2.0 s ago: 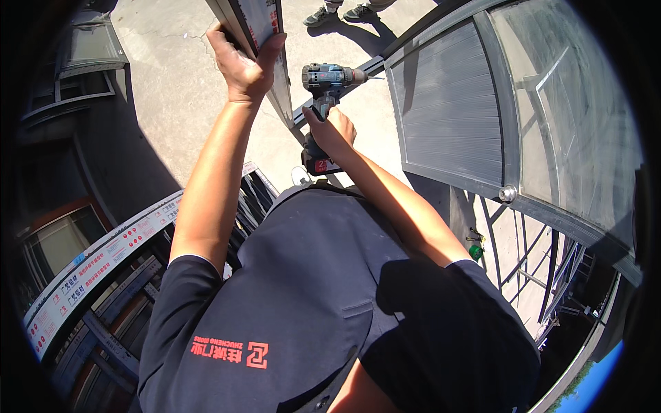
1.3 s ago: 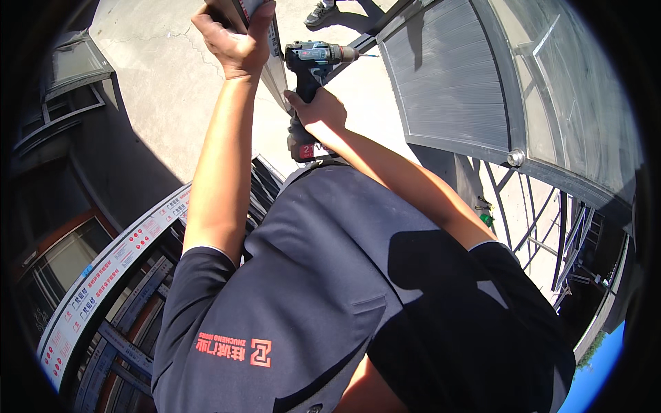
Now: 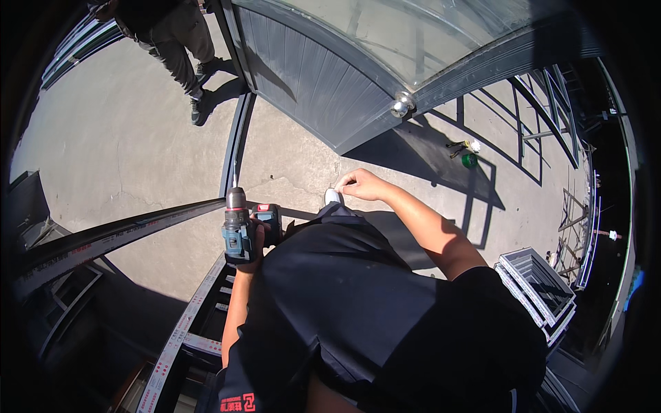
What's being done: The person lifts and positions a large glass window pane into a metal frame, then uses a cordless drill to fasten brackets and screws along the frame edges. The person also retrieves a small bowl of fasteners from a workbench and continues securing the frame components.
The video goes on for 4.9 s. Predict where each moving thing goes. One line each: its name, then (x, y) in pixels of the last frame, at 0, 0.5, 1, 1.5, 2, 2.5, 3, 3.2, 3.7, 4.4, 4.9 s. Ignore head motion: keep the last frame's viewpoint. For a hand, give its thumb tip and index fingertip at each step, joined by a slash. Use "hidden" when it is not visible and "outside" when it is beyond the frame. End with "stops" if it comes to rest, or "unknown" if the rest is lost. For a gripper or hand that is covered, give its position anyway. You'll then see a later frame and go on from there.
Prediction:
blue cordless drill: (242, 229) (253, 278) (292, 277) (307, 261) (324, 268) (286, 287) (184, 212) (182, 156) (154, 145) (327, 271) (385, 258)
grey metal door with glass pane: (377, 57) (377, 57) outside (351, 11) (314, 26) (270, 16) (288, 26) (285, 31) (276, 27) (264, 31) (264, 31)
left hand: (259, 229)/(260, 223) (266, 280)/(263, 280) (299, 279)/(298, 283) (314, 263)/(312, 269) (338, 268)/(337, 270) (303, 280)/(300, 285) (221, 155)/(186, 153) (230, 108)/(183, 111) (203, 110)/(161, 110) (331, 251)/(333, 255) (384, 246)/(387, 246)
right hand: (347, 190)/(342, 189) (415, 76)/(412, 69) (405, 78)/(401, 73) (372, 88)/(366, 86) (328, 123)/(323, 119) (260, 122)/(265, 123) (271, 136)/(274, 135) (272, 135)/(272, 134) (251, 126)/(253, 123) (321, 145)/(309, 140) (331, 158)/(319, 154)

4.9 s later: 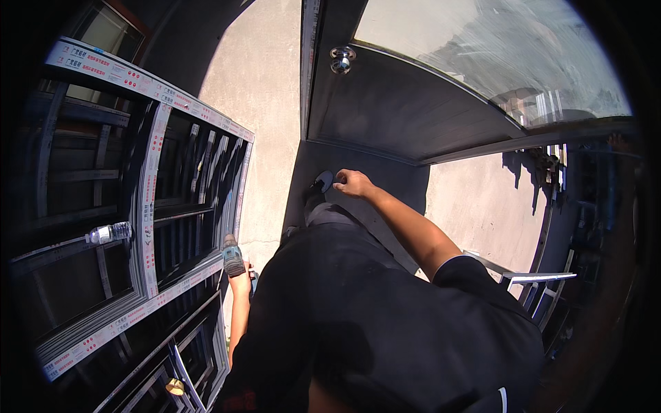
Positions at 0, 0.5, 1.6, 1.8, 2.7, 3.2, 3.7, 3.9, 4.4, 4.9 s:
blue cordless drill: (234, 259) (239, 213) (391, 211) (383, 196) (389, 196) (371, 180) (341, 107) (325, 113) (310, 95) (308, 88)
left hand: (247, 258)/(248, 263) (266, 207)/(260, 190) (334, 35)/(322, 2) (334, 36)/(322, 4) (326, 61)/(316, 26) (324, 56)/(317, 37) stops
right hand: (333, 188)/(338, 179) (276, 231)/(258, 203) (390, 229)/(399, 222) (383, 217)/(390, 211) (391, 216)/(399, 213) (368, 196)/(374, 195) (335, 124)/(334, 118) (339, 122)/(338, 117) (333, 101)/(340, 92) (332, 90)/(337, 84)

